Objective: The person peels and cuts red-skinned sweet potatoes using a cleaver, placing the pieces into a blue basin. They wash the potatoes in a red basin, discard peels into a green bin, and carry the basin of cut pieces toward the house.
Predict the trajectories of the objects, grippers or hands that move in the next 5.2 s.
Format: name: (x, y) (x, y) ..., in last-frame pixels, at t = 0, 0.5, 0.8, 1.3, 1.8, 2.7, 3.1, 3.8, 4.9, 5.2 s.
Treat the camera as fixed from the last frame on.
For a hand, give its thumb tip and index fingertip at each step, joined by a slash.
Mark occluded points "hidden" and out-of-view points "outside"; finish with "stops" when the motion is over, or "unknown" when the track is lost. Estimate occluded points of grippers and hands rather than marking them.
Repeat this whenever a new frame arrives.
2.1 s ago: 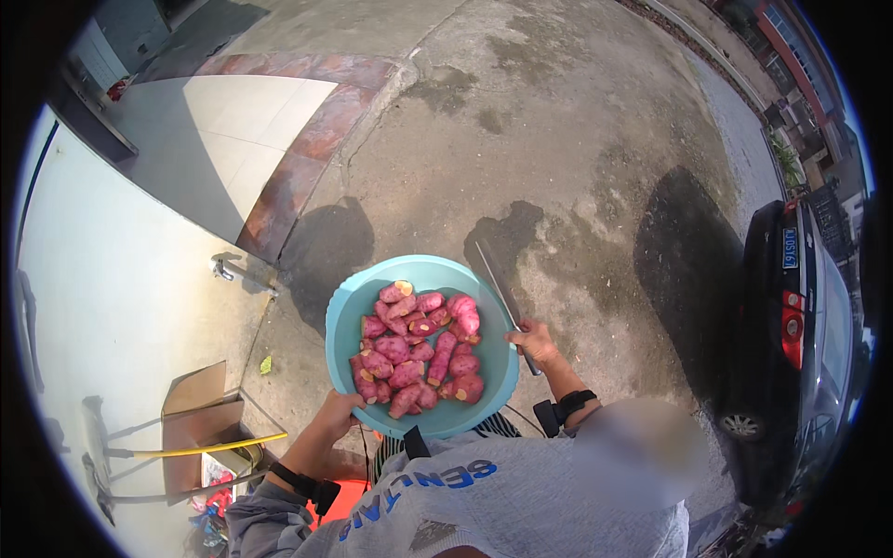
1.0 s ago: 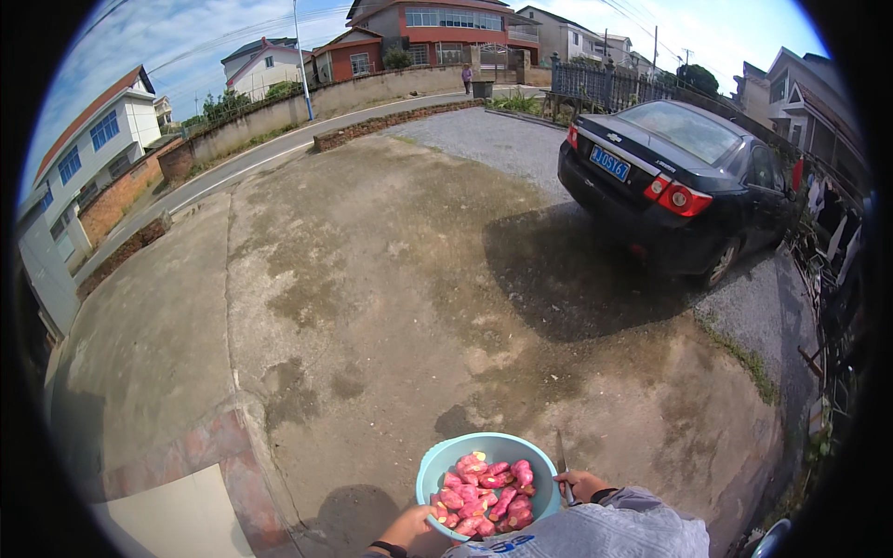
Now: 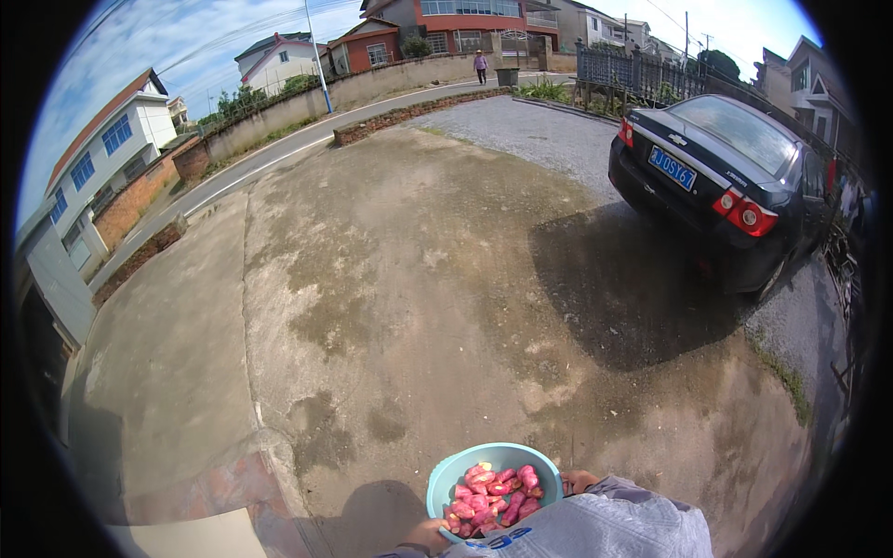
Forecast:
blue basin of sweet potatoes: (494, 492) (436, 453) (388, 431) (322, 388) (257, 322) (217, 294) (204, 294) (172, 298) (122, 340) (108, 353)
steel cleaver: (571, 462) (515, 450) (457, 398) (361, 339) (291, 278) (232, 258) (216, 258) (167, 280) (115, 332) (103, 343)
left hand: (450, 526)/(454, 524) (391, 481)/(394, 476) (350, 456)/(351, 454) (299, 421)/(302, 420) (240, 357)/(241, 355) (208, 321)/(209, 322) (190, 311)/(192, 313) (162, 314)/(165, 317) (114, 357)/(119, 356) (102, 371)/(107, 369)
right hand: (559, 476)/(559, 488) (509, 443)/(512, 448) (455, 407)/(458, 410) (364, 349)/(368, 349) (294, 291)/(296, 290) (234, 260)/(235, 265) (217, 264)/(218, 269) (172, 284)/(176, 286) (117, 332)/(120, 334) (104, 343)/(107, 345)

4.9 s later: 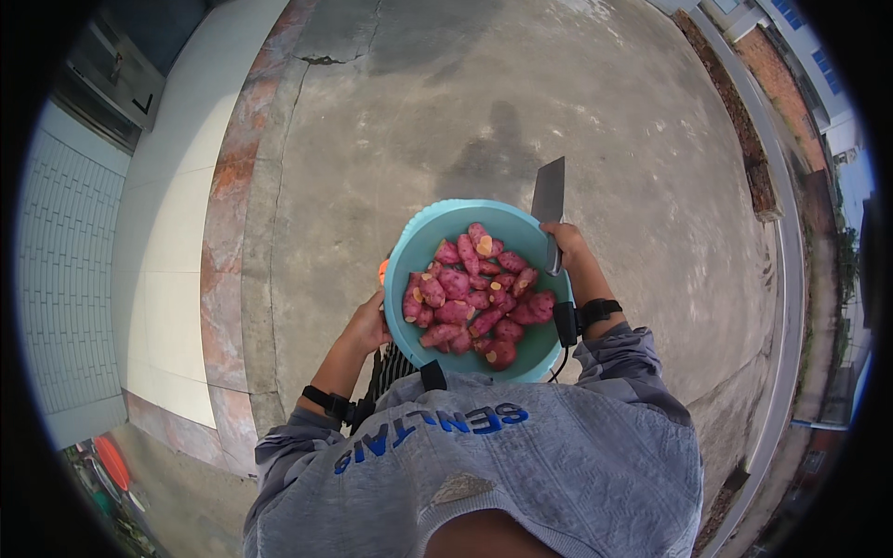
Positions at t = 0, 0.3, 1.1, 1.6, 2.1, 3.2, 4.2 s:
blue basin of sweet potatoes: (477, 292) (453, 192) (406, 16) outside outside outside outside
steel cleaver: (550, 206) (524, 124) outside outside outside outside outside
left hand: (384, 283)/(405, 291) (361, 183)/(383, 196) (354, 25)/(370, 24) outside outside outside outside
right hand: (543, 223)/(541, 229) (520, 137)/(518, 145) outside outside outside outside outside

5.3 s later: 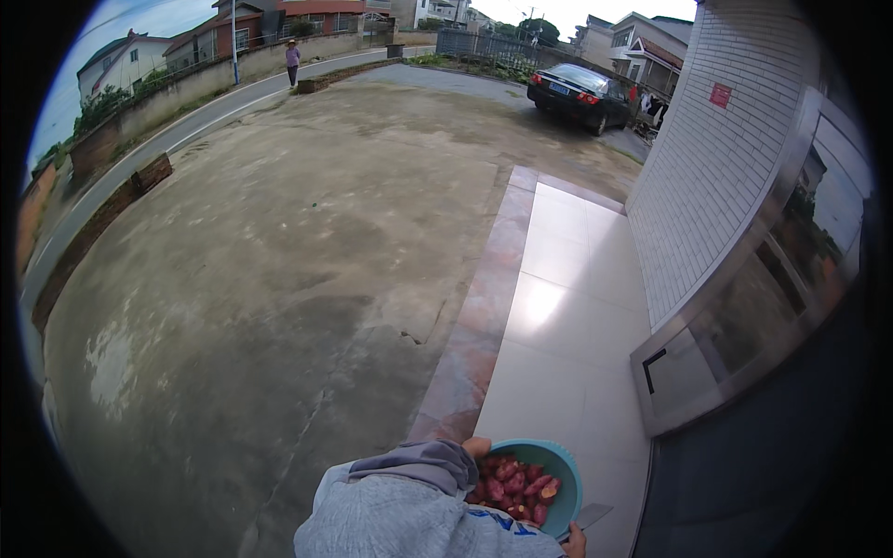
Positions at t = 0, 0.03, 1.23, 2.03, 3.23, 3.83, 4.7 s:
blue basin of sweet potatoes: (519, 490) (519, 490) (505, 498) (520, 487) (533, 518) (552, 509) (563, 509)
steel cleaver: (587, 520) (588, 520) (572, 529) (587, 515) (594, 545) (601, 547) (608, 545)
left hand: (487, 450)/(487, 449) (486, 450)/(486, 449) (476, 453)/(474, 444) (485, 447)/(482, 448) (507, 474)/(504, 471) (533, 471)/(532, 457) (548, 460)/(545, 459)
right hand: (566, 550)/(573, 527) (566, 549)/(574, 526) (557, 529)/(548, 534) (566, 542)/(573, 522) (578, 548)/(573, 545) (591, 545)/(581, 544) (602, 542)/(593, 539)

